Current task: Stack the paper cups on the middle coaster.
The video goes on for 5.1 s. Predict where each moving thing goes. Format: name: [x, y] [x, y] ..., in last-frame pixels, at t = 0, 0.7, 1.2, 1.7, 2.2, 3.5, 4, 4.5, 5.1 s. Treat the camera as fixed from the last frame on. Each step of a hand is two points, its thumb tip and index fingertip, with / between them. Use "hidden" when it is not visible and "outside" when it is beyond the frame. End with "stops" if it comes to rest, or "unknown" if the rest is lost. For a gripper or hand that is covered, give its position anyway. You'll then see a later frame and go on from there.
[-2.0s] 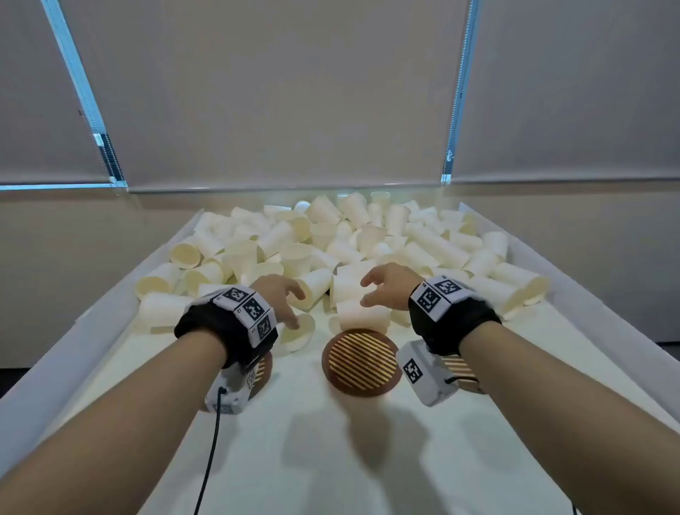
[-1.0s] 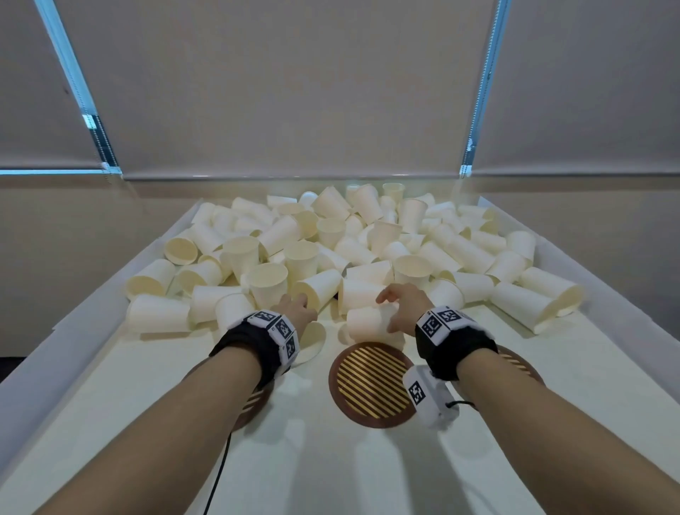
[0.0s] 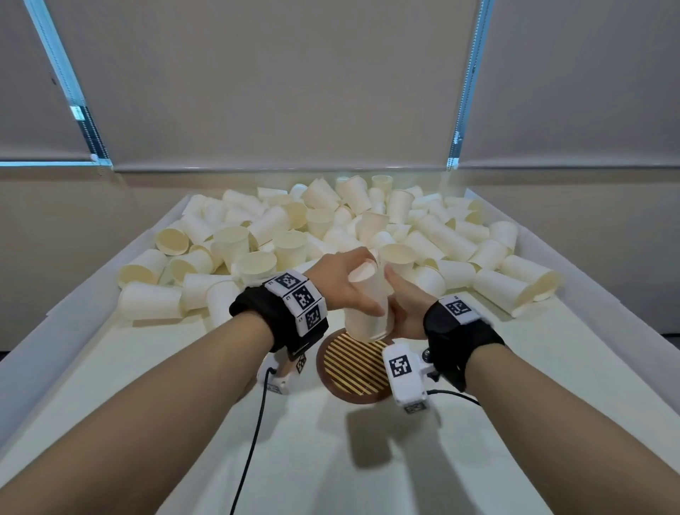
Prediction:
white paper cup: [367, 301] [356, 332] [349, 323] stops
white paper cup: [427, 282] [415, 292] [401, 297] [373, 233] [341, 235] [477, 305] [475, 321] stops
white paper cup: [396, 261] [396, 261] [396, 261] [396, 261] [391, 262] [485, 330] hidden hidden hidden
white paper cup: [357, 287] [357, 287] [357, 287] [357, 287] [357, 287] [357, 287] [357, 287] [357, 287] [347, 297]
left hand: [384, 309]/[377, 268] [356, 345]/[370, 308] [383, 310]/[363, 275] [358, 213]/[346, 212] [339, 227]/[316, 225] [498, 309]/[468, 268] [446, 303]/[446, 286] [314, 254]/[306, 252] [311, 271]/[310, 271]
right hand: [383, 264]/[358, 300] [400, 290]/[426, 265] [411, 295]/[422, 288] [394, 228]/[391, 231] [392, 276]/[390, 255] [492, 300]/[484, 310] [472, 272]/[478, 279] [384, 269]/[382, 260] [366, 314]/[364, 289]

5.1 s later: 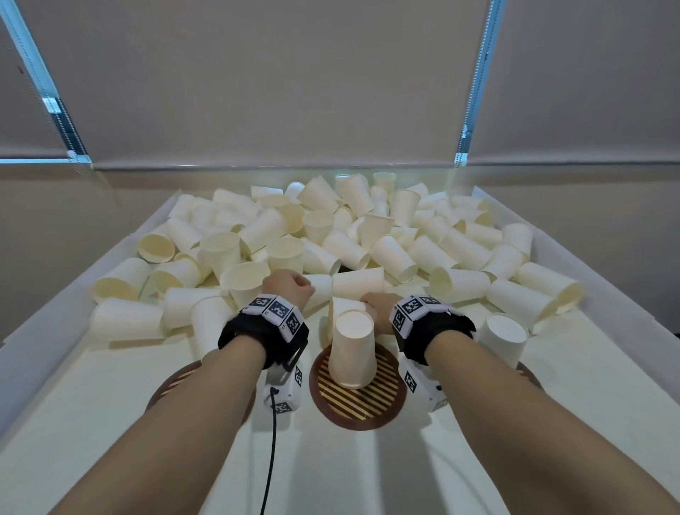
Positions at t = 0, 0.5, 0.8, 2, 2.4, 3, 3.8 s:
white paper cup: [316, 291] [308, 277] [290, 294] hidden hidden hidden hidden
white paper cup: [348, 311] [351, 278] [317, 262] [204, 376] [209, 379] stops
white paper cup: [358, 282] [358, 282] [358, 282] [358, 282] [360, 293] [362, 307] [335, 256]
white paper cup: [212, 325] [212, 325] [212, 325] [212, 325] [212, 325] [238, 320] [274, 311]
left hand: [308, 285]/[308, 284] [292, 249]/[305, 249] [283, 233]/[284, 258] [176, 339]/[175, 354] [204, 309]/[199, 290] [222, 311]/[219, 307] [306, 313]/[278, 260]
right hand: [370, 332]/[368, 302] [358, 295]/[363, 259] [306, 280]/[317, 231] [175, 396]/[181, 311] [319, 256]/[329, 258] [378, 299]/[389, 289] [378, 230]/[361, 209]

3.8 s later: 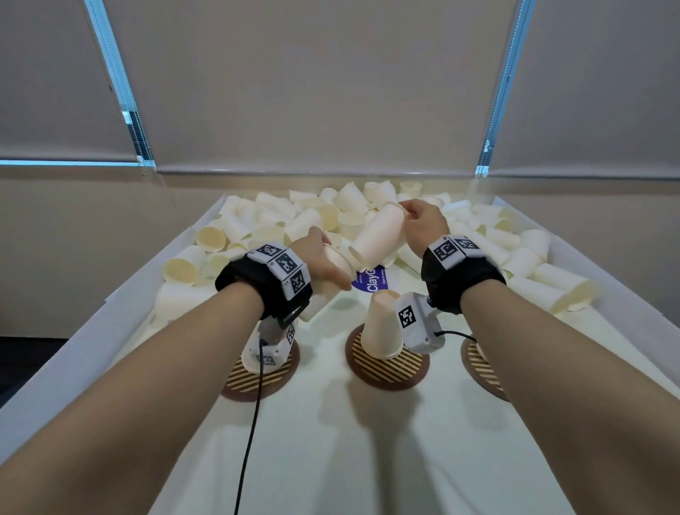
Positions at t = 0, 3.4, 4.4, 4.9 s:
white paper cup: hidden [316, 245] [262, 301] [259, 331]
left hand: [350, 285]/[326, 244] [207, 288]/[203, 265] [268, 305]/[282, 273] [284, 260]/[275, 263]
right hand: [411, 221]/[396, 204] [336, 225]/[336, 230] [295, 277]/[299, 288] [305, 265]/[305, 272]

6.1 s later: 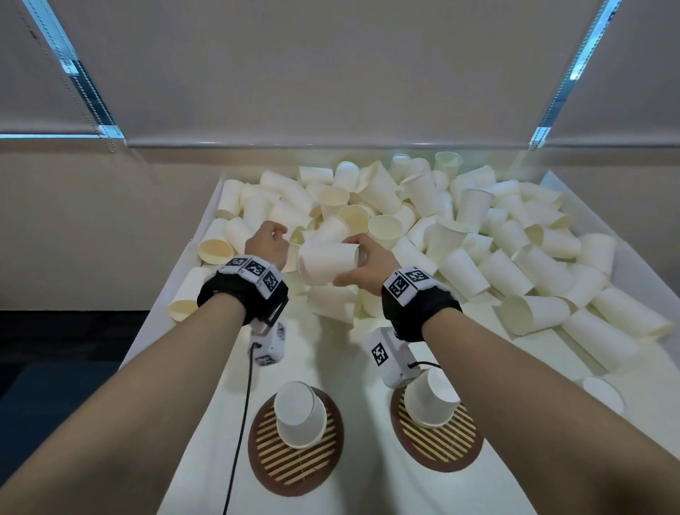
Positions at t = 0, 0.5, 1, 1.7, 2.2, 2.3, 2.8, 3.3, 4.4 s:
white paper cup: [328, 262] [349, 266] [368, 252] [450, 364] [424, 376] stops
white paper cup: [333, 303] [333, 303] [333, 303] [333, 303] [333, 303] [333, 303] [308, 333] [339, 282] [441, 324]
white paper cup: [289, 258] [288, 258] [339, 266] [439, 382] hidden hidden hidden hidden hidden
white paper cup: hidden [380, 292] [380, 292] [380, 292] [380, 292] [380, 292] [378, 276] [381, 272] [433, 346]
left hand: [275, 234]/[283, 230] [284, 254]/[276, 257] [334, 231]/[331, 270] [369, 316]/[365, 317] [316, 370]/[312, 330] [303, 375]/[308, 335] [287, 346]/[283, 318] [332, 304]/[318, 275] [459, 322]/[434, 280]
right hand: [335, 282]/[344, 245] [356, 284]/[363, 248] [351, 257]/[374, 235] [437, 384]/[437, 346] [418, 383]/[418, 340] [401, 388]/[415, 340] [389, 299]/[393, 275] [395, 297]/[379, 302] [433, 344]/[436, 322]

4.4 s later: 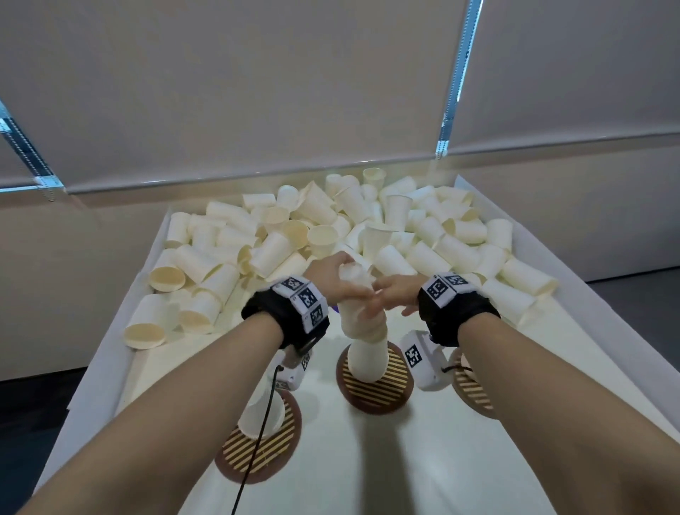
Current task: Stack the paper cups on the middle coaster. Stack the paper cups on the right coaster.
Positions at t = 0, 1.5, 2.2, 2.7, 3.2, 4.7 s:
round slatted coaster: [374, 378] [362, 350] [377, 338] stops
round slatted coaster: [258, 436] [274, 377] [267, 363] stops
white paper cup: [355, 292] [278, 350] [272, 341] [268, 335] stops
white paper cup: [367, 322] [360, 327] [357, 310] stops
white paper cup: [454, 289] [454, 289] [454, 289] [454, 289] [453, 285] [443, 242]
white paper cup: [507, 300] [507, 300] [507, 300] [498, 298] [488, 297] [460, 261]
left hand: [375, 292]/[356, 265] [277, 350]/[282, 329] [344, 277]/[341, 275] [438, 273]/[439, 271] [465, 300]/[458, 289] [479, 248]/[447, 239]
right hand: [359, 315]/[365, 301] [358, 328]/[351, 298] [397, 303]/[404, 280] [492, 273]/[497, 270] [518, 291]/[511, 284] [477, 254]/[461, 252]

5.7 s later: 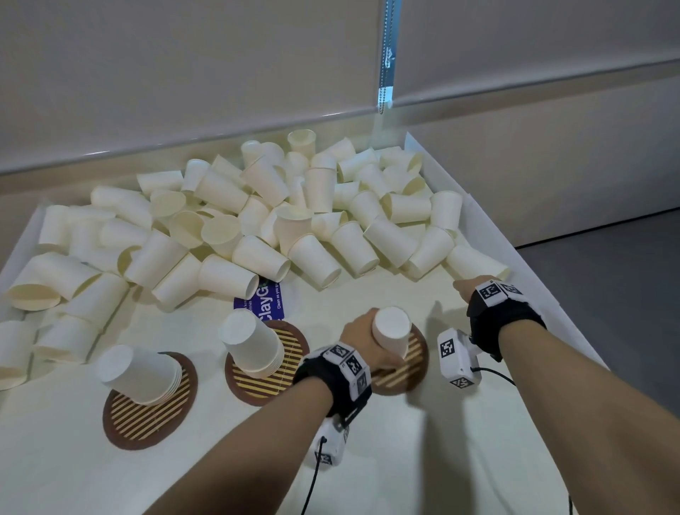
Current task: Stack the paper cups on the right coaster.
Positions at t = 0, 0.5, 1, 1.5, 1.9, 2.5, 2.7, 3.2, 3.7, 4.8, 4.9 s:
round slatted coaster: [395, 361] [376, 334] stops
white paper cup: [390, 332] [375, 306] [374, 307] [374, 306] [374, 306] [374, 306] [374, 306] [374, 306] hidden hidden hidden
white paper cup: [477, 264] [467, 260] [459, 250] [403, 230] [382, 236] [359, 236] [360, 242] [369, 233] [373, 307] [368, 317] [368, 317]
white paper cup: [429, 252] [429, 252] [429, 252] [429, 252] [429, 252] [427, 256] [429, 263] [399, 229] hidden hidden hidden
white paper cup: [391, 241] [391, 241] [391, 241] [391, 241] [391, 241] [391, 241] [391, 241] [391, 241] [391, 241] [326, 206] [319, 213]
left hand: [405, 359]/[388, 314] [402, 307]/[369, 275] [391, 282]/[382, 272] [395, 212]/[371, 205] [383, 228]/[361, 215] [360, 228]/[339, 218] [360, 233]/[343, 222] [378, 223]/[357, 218] [392, 303]/[390, 271] [333, 212]/[302, 197] [328, 217]/[297, 202]
right hand: [456, 293]/[465, 292] [480, 284]/[489, 273] [449, 258]/[456, 252] [426, 219]/[418, 209] [430, 226]/[436, 212] [439, 252]/[446, 244] [456, 237]/[456, 241] [390, 200]/[378, 204] [407, 247]/[429, 246] [360, 217]/[359, 210] [359, 236]/[357, 218]

